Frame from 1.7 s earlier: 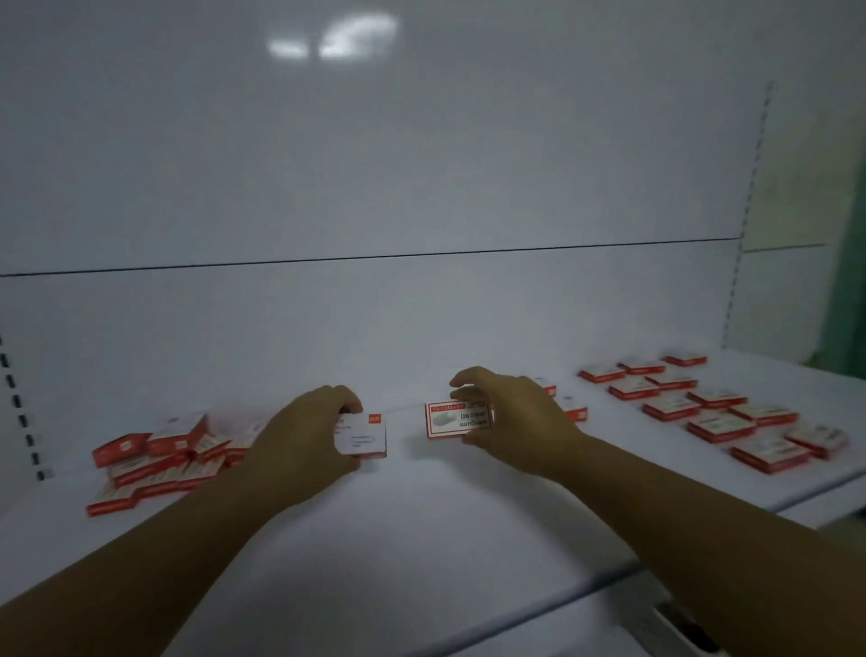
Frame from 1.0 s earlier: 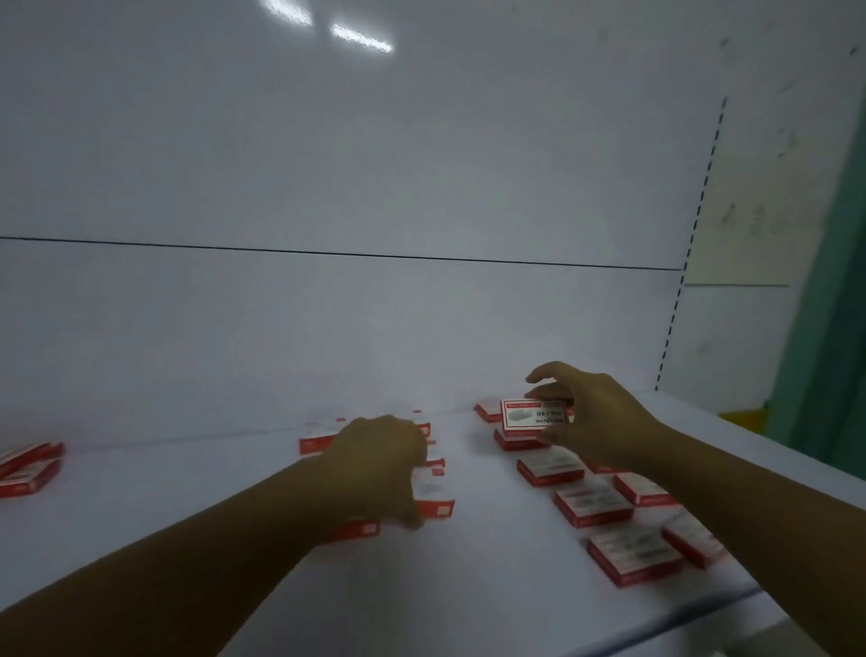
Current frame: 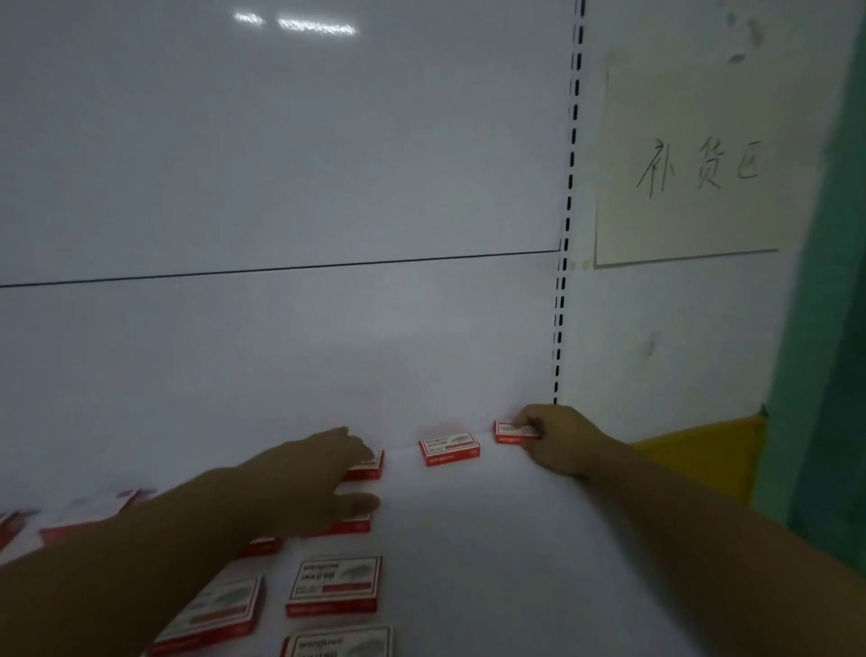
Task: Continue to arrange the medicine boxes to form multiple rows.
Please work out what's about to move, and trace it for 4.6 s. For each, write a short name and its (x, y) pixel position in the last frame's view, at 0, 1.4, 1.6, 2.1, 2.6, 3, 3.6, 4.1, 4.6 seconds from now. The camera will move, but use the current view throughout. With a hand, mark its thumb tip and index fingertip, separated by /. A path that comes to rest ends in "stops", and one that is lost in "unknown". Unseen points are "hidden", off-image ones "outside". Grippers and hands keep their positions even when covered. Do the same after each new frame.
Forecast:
red-edged staple box: hidden outside outside outside outside outside (54, 604) (463, 484) hidden
left hand: (381, 493)/(381, 442) outside outside outside outside outside outside (281, 503)/(298, 438) (175, 494)/(173, 449)
right hand: (524, 441)/(516, 431) outside outside outside outside outside outside/(79, 566) (455, 503)/(469, 464) (275, 506)/(306, 429)

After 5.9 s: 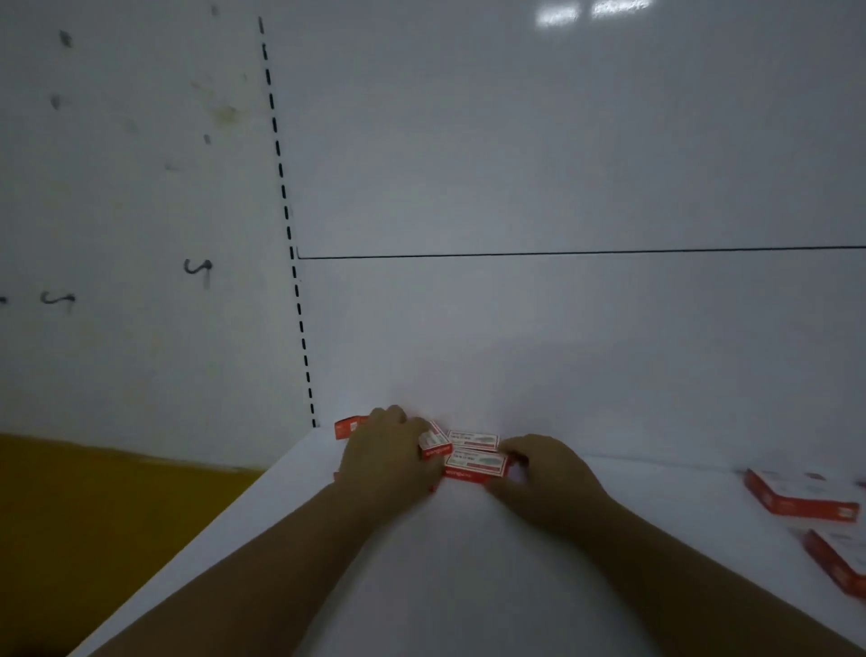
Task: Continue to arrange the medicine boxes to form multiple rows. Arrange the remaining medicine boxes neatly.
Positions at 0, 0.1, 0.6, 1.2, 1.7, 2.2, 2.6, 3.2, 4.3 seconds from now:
red-edged staple box: (433, 442) (439, 443) (482, 458) (558, 484) outside outside outside hidden hidden
red-edged staple box: (475, 463) (478, 464) (479, 464) (690, 489) outside hidden outside outside outside
red-edged staple box: hidden hidden hidden (410, 473) hidden hidden hidden hidden (433, 464)
left hand: (449, 444)/(433, 422) (457, 437)/(441, 417) (438, 456)/(438, 447) (563, 507)/(568, 440) outside outside outside outside (447, 487)/(437, 455)
right hand: (479, 475)/(488, 446) (480, 479)/(491, 446) (487, 482)/(494, 453) (711, 526)/(716, 470) outside unknown

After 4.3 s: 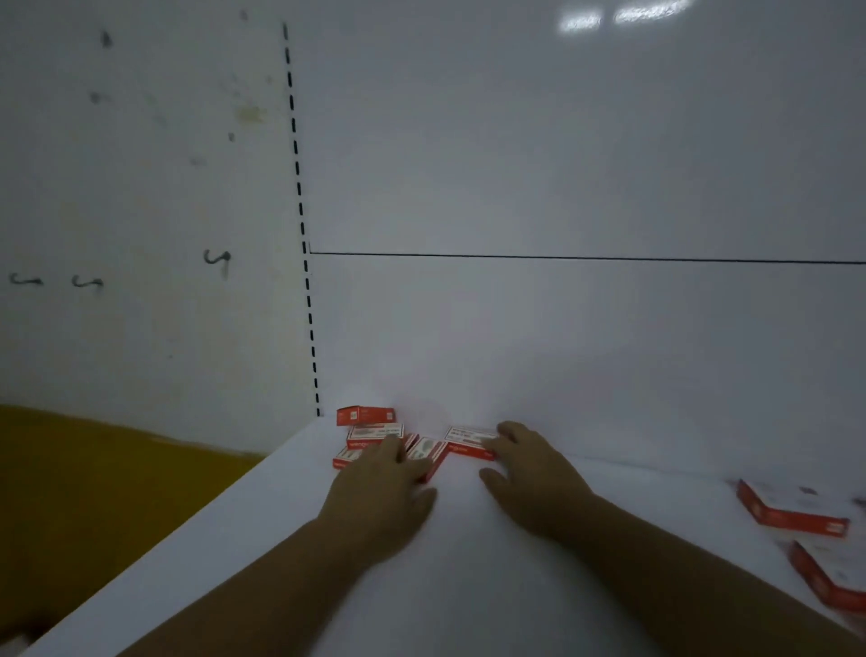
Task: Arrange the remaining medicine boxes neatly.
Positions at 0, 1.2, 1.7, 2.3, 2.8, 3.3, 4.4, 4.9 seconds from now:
white and red paper clip box: (365, 415) (365, 415) (365, 415) (365, 415) (365, 415) (365, 415) (381, 403) (792, 585)
red-edged staple box: (471, 442) hidden hidden outside hidden hidden hidden hidden
red-edged staple box: (375, 435) (375, 435) (375, 435) (375, 435) (375, 435) (375, 435) (442, 437) outside

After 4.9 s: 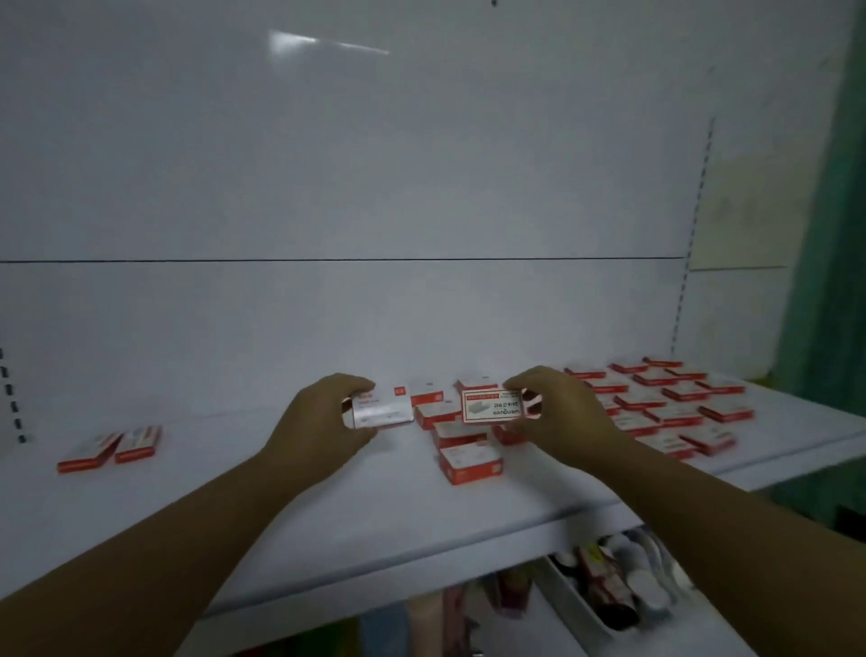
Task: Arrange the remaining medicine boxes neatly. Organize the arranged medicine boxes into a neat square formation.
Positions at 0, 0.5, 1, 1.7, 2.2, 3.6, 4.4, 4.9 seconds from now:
white and red paper clip box: (382, 406) (541, 435) hidden hidden hidden hidden hidden hidden
red-edged staple box: (491, 404) (600, 379) (699, 378) hidden hidden hidden hidden (766, 399)
red-edged staple box: (89, 452) (89, 452) (89, 452) (89, 452) (89, 452) (124, 443) (669, 410) (786, 405)
red-edged staple box: (138, 443) (138, 443) (138, 443) (138, 443) (138, 443) (223, 441) (777, 422) (851, 410)
left hand: (377, 432)/(370, 385) (541, 448)/(531, 409) (631, 408)/(609, 382) (685, 401)/(646, 378) (336, 503)/(297, 467) (116, 447)/(119, 416) (668, 431)/(655, 378) (790, 415)/(770, 381)
right hand: (504, 420)/(502, 381) (612, 393)/(604, 358) (711, 388)/(698, 360) (728, 385)/(707, 369) (404, 447)/(382, 407) (228, 450)/(234, 423) (784, 443)/(774, 403) (863, 422)/(848, 397)

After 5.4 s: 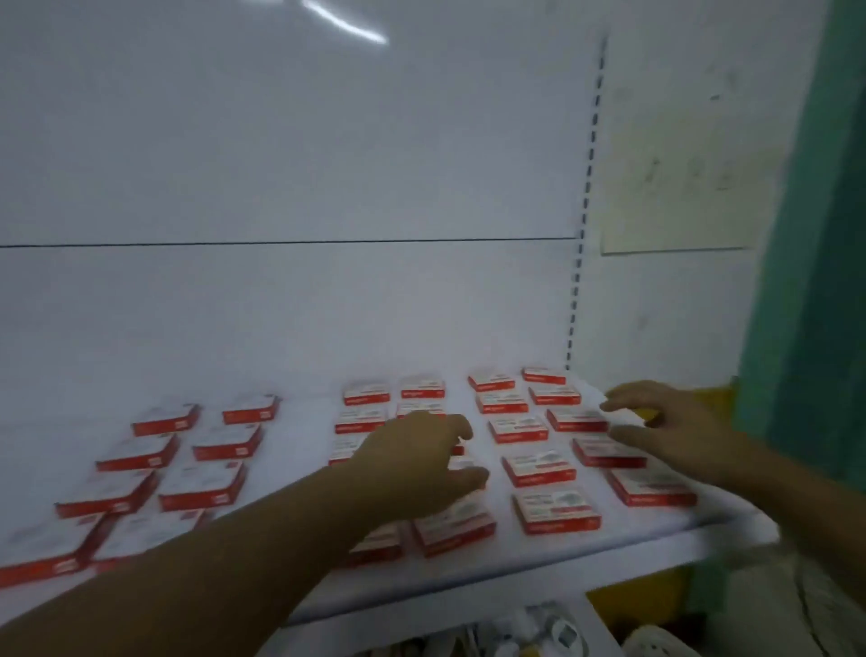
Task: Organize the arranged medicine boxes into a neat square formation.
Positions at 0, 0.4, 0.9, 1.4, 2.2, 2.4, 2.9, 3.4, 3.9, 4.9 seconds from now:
white and red paper clip box: (203, 484) (203, 484) (203, 484) (203, 484) (203, 484) (203, 484) (198, 484) (192, 436) (169, 432) (169, 432)
white and red paper clip box: (47, 549) (47, 549) (47, 549) (47, 549) (47, 549) (47, 549) (47, 549) (47, 549) (121, 475) (108, 466)
white and red paper clip box: (146, 535) (146, 535) (146, 535) (146, 535) (146, 535) (146, 535) (146, 535) (146, 535) (153, 464) (156, 451)
white and red paper clip box: (165, 419) (165, 419) (183, 410) (179, 407) (169, 399) stops
white and red paper clip box: (250, 408) (250, 408) (233, 404) (223, 401) (217, 397) stops
white and red paper clip box: (138, 452) (138, 452) (138, 452) (138, 452) (173, 425) (169, 424) (153, 417) stops
white and red paper clip box: (227, 442) (227, 442) (227, 442) (227, 442) (216, 419) (215, 420) (202, 413) stops
white and red paper clip box: (107, 493) (107, 493) (107, 493) (107, 493) (107, 493) (107, 493) (114, 493) (139, 442) (135, 435) (135, 435)
left hand: (496, 468)/(478, 426) (140, 423)/(148, 416) (175, 409)/(175, 392) (171, 407)/(159, 394) (169, 429)/(181, 411) (172, 430)/(187, 407) (103, 503)/(143, 479) (144, 449)/(167, 430) (112, 496)/(145, 461) (147, 386)/(171, 405)
right hand: (602, 428)/(595, 406) (291, 408)/(285, 403) (238, 405)/(246, 395) (230, 389)/(245, 385) (212, 427)/(208, 409) (213, 427)/(210, 412) (181, 497)/(170, 478) (181, 447)/(181, 435) (193, 481)/(188, 470) (199, 396)/(213, 403)

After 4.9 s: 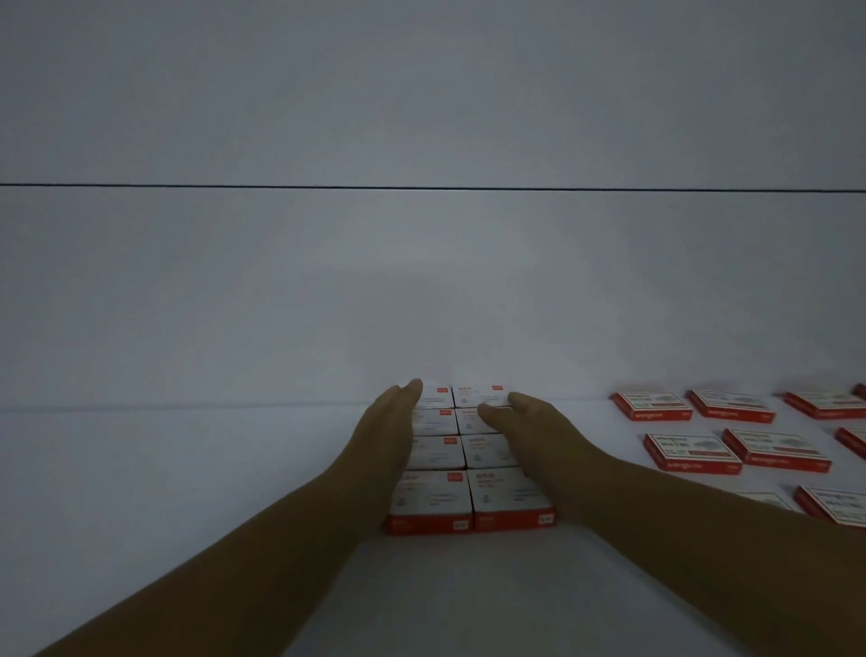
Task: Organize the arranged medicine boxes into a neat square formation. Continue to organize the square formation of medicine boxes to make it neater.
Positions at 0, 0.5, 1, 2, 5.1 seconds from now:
red-edged staple box: (651, 405) (651, 405) (651, 405) (621, 402) (543, 380)
red-edged staple box: (731, 405) (731, 405) (726, 405) (655, 400) (604, 380)
left hand: (418, 381)/(436, 406) (403, 381)/(414, 395) (662, 409)/(647, 413) (689, 422)/(673, 406) unknown
right hand: (477, 399)/(489, 409) (487, 386)/(511, 380) (763, 400)/(747, 397) (725, 414)/(707, 394) unknown

